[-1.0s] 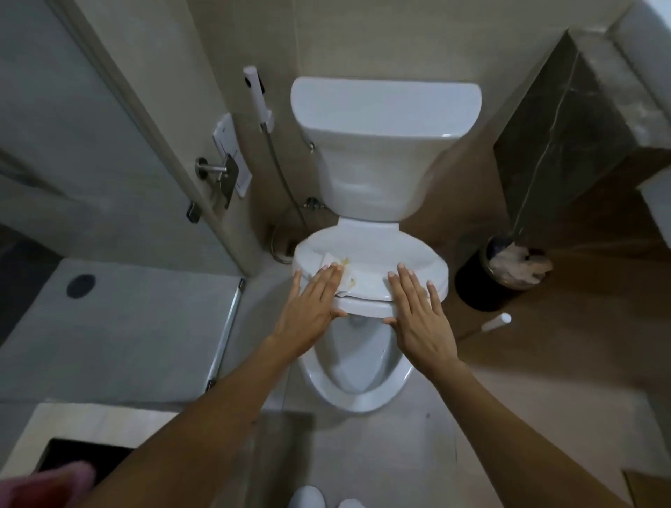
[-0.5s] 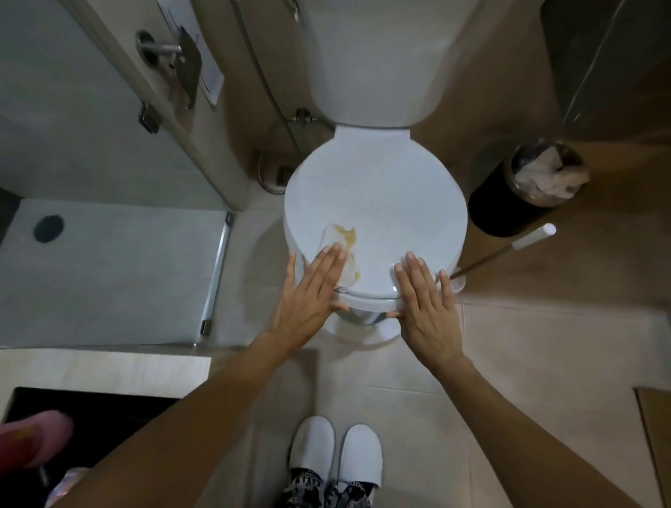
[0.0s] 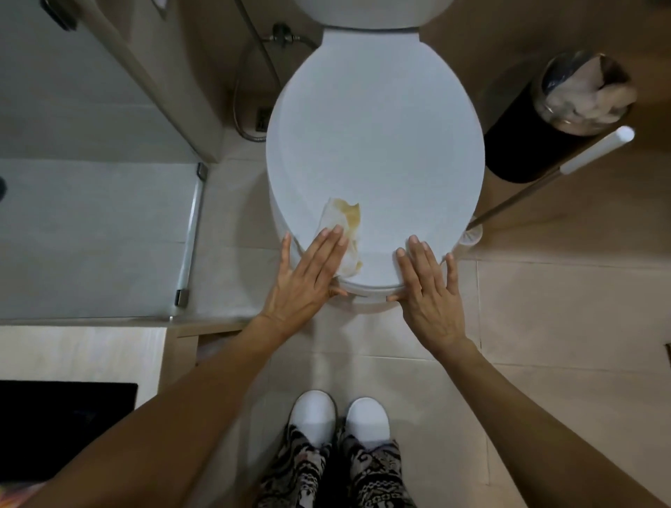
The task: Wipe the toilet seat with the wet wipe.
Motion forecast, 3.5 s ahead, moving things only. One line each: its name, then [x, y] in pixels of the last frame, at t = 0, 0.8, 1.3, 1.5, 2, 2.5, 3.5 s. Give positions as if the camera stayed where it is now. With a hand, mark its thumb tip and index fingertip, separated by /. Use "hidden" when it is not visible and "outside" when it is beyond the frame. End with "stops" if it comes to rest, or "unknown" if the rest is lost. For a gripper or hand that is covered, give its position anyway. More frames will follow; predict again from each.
white toilet lid with seat: [375, 162] [373, 165] [371, 149] stops
stained white wet wipe: [342, 233] [343, 248] [345, 241] [352, 232] [230, 100] outside outside
left hand: [348, 280]/[338, 235] [346, 289]/[342, 247] [326, 262]/[345, 227] [339, 225]/[346, 204] [172, 68]/[199, 62] outside outside
right hand: [401, 279]/[403, 246] [400, 292]/[399, 257] [393, 296]/[402, 256] [412, 266]/[425, 228] [392, 61]/outside outside [66, 362]/[69, 315]

